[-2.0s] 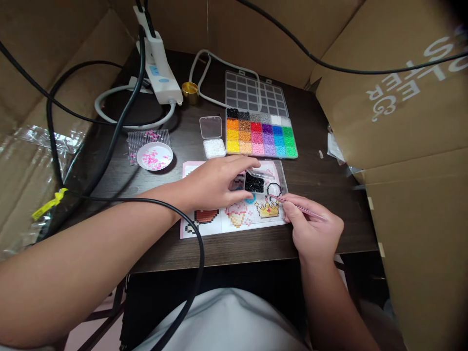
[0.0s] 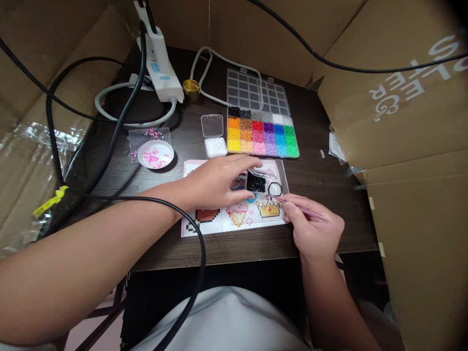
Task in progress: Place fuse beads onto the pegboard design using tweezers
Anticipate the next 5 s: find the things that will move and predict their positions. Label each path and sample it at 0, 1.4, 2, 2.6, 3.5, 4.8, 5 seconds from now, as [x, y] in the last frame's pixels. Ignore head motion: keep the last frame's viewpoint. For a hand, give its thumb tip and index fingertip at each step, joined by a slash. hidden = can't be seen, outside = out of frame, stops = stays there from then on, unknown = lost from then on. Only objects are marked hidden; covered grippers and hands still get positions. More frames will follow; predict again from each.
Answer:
right hand: [285, 202]/[282, 199] [289, 202]/[291, 196] [289, 201]/[291, 195] [280, 207]/[280, 202] [282, 205]/[279, 203] [285, 202]/[285, 197] [285, 203]/[283, 198]

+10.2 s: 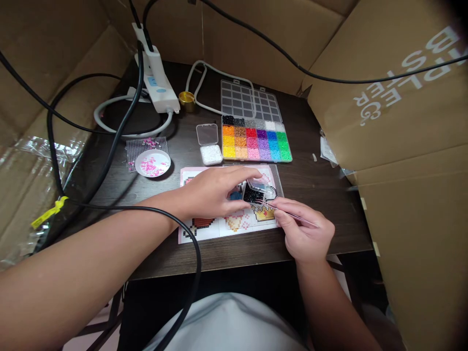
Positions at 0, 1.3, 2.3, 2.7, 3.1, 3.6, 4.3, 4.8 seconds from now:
pink tweezers: [290, 215] [303, 215] [294, 213] [292, 214] [294, 214] [296, 213] [298, 219] [294, 218]
right hand: [275, 210]/[272, 207] [288, 209]/[286, 208] [279, 209]/[276, 207] [279, 210]/[276, 206] [280, 209]/[277, 205] [282, 209]/[280, 205] [279, 213]/[280, 209] [277, 213]/[277, 210]

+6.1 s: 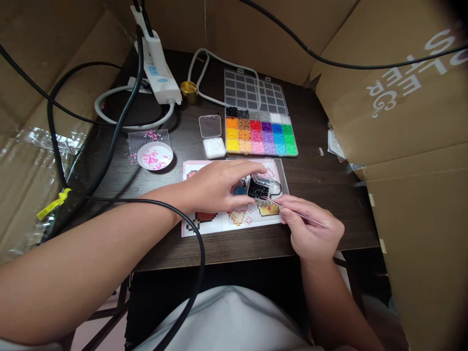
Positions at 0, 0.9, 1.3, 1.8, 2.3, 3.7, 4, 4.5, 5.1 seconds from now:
pink tweezers: [298, 214] [312, 214] [331, 209] [309, 208] [303, 207] stops
right hand: [280, 208]/[277, 206] [296, 206]/[297, 206] [318, 205]/[322, 201] [295, 203]/[293, 201] [288, 203]/[286, 201] stops

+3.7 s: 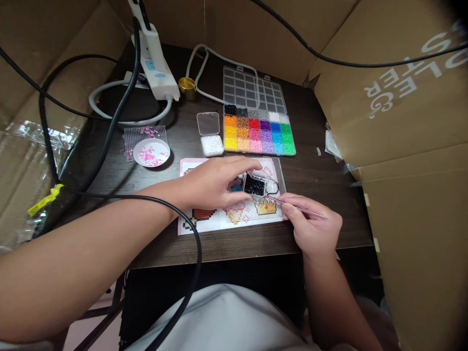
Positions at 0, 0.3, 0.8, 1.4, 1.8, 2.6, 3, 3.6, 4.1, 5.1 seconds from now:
pink tweezers: [298, 208] [297, 207] [299, 207] [300, 207] [304, 206] [309, 204] [301, 212] [293, 208] stops
right hand: [283, 204]/[280, 202] [284, 203]/[281, 200] [284, 203]/[281, 200] [285, 203]/[282, 200] [287, 202]/[287, 199] [296, 198]/[295, 196] [282, 204]/[284, 201] [276, 203]/[276, 198] [277, 204]/[275, 200] [279, 201]/[277, 199]

